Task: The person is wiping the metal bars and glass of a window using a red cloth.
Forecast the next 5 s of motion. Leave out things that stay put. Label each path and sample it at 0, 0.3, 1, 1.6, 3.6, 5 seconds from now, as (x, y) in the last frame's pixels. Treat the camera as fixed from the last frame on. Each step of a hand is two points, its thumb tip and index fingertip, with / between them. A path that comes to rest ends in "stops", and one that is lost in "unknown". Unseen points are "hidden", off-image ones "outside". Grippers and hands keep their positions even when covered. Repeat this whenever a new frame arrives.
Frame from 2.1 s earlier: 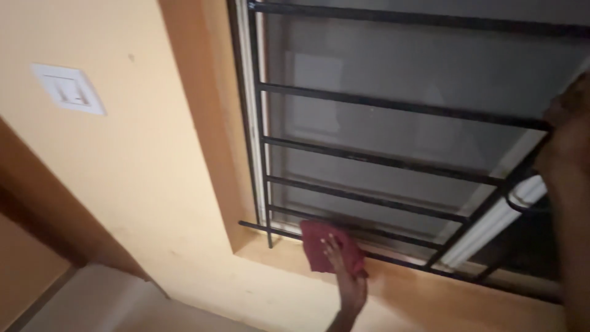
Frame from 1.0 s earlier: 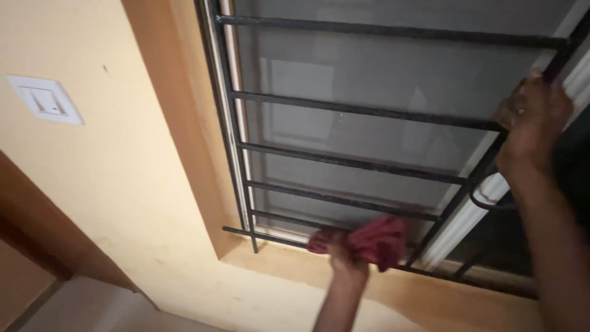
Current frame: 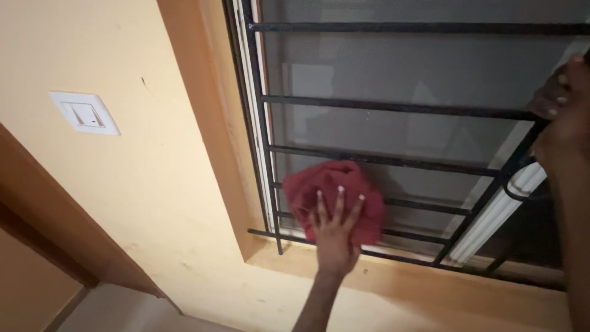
red cloth: (334, 201) (405, 220) (446, 230) (425, 245) (305, 232) (287, 201)
left hand: (352, 239)/(361, 196) (411, 263)/(432, 220) (454, 269)/(478, 235) (431, 273)/(448, 254) (322, 238)/(295, 218) (314, 223)/(300, 188)
right hand: (573, 72)/(559, 92) (570, 69)/(560, 95) (583, 68)/(564, 95) (580, 69)/(560, 99) outside/(582, 95) (575, 71)/(570, 92)

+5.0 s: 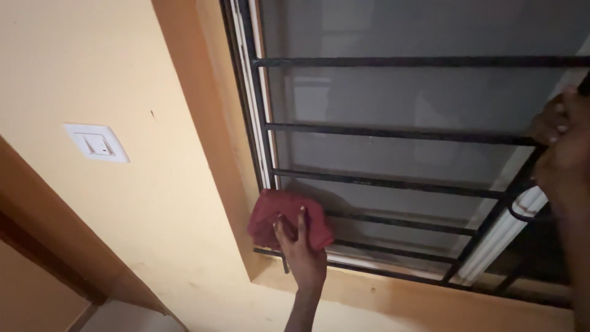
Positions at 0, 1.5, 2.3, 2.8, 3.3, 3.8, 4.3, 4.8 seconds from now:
red cloth: (289, 220) (471, 271) (286, 247) (315, 233) (392, 243) (465, 261) (456, 273) (311, 211)
left hand: (317, 242)/(302, 208) (487, 306)/(480, 272) (300, 250)/(291, 229) (347, 244)/(324, 216) (425, 274)/(405, 227) (494, 300)/(493, 250) (461, 303)/(460, 264) (333, 244)/(339, 218)
right hand: (567, 94)/(564, 114) (574, 89)/(574, 106) outside/(585, 109) outside/(584, 106) outside/(588, 106) outside/(588, 104) outside/(586, 105) (586, 90)/(588, 97)

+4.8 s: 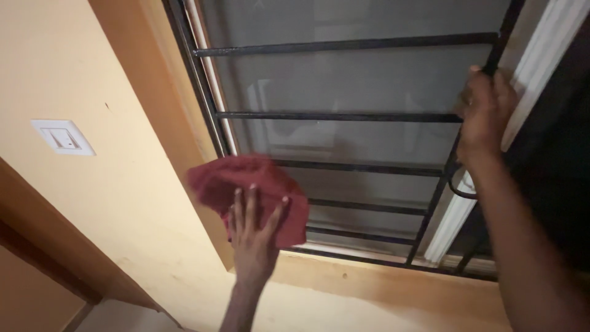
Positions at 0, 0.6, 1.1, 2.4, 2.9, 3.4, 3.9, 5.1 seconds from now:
red cloth: (251, 198) (264, 206) (309, 214) (272, 208) (319, 216) (377, 223) (373, 224) (278, 238)
left hand: (275, 228)/(275, 204) (272, 232)/(278, 194) (313, 255)/(328, 208) (273, 230)/(285, 196) (328, 248)/(338, 204) (389, 253)/(400, 216) (380, 252)/(396, 219) (278, 255)/(285, 219)
right hand: (473, 76)/(476, 82) (469, 76)/(471, 94) (471, 77)/(472, 95) (466, 74)/(470, 90) (469, 75)/(474, 92) (465, 77)/(468, 89) (460, 77)/(464, 92) (466, 82)/(469, 93)

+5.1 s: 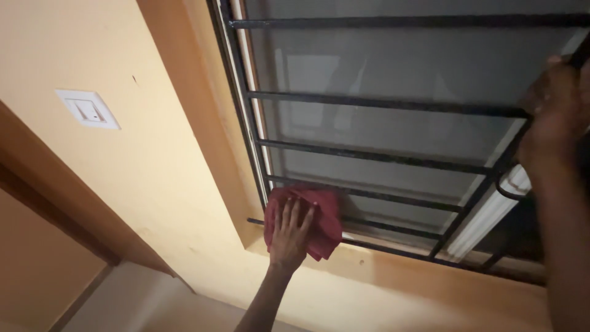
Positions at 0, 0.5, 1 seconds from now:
left hand: (302, 239)/(313, 203) (304, 239)/(313, 207) (317, 252)/(325, 213)

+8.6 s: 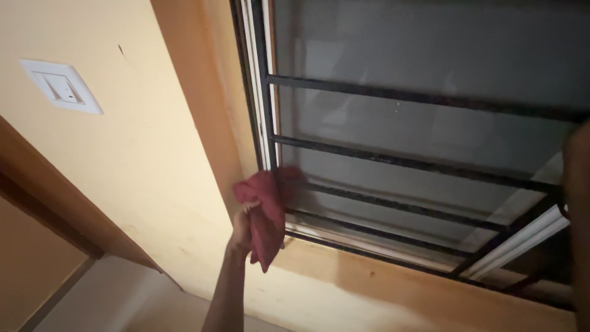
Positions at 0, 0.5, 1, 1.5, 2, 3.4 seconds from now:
red cloth: (265, 212) (265, 230) (262, 189) (278, 104) outside (332, 40)
left hand: (255, 202)/(269, 197) (256, 223)/(263, 215) (249, 186)/(260, 169) (278, 89)/(250, 81) outside (354, 101)/(413, 33)

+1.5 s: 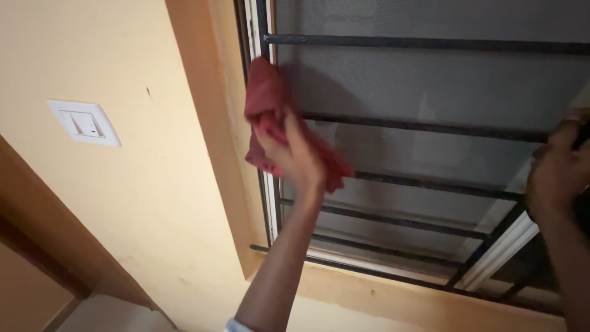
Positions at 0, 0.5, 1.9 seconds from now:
red cloth: (284, 127) (283, 49) (328, 77)
left hand: (286, 115)/(259, 109) (325, 35)/(278, 0) (347, 123)/(389, 72)
right hand: (570, 125)/(554, 127) (558, 136)/(542, 139) (539, 154)/(523, 158)

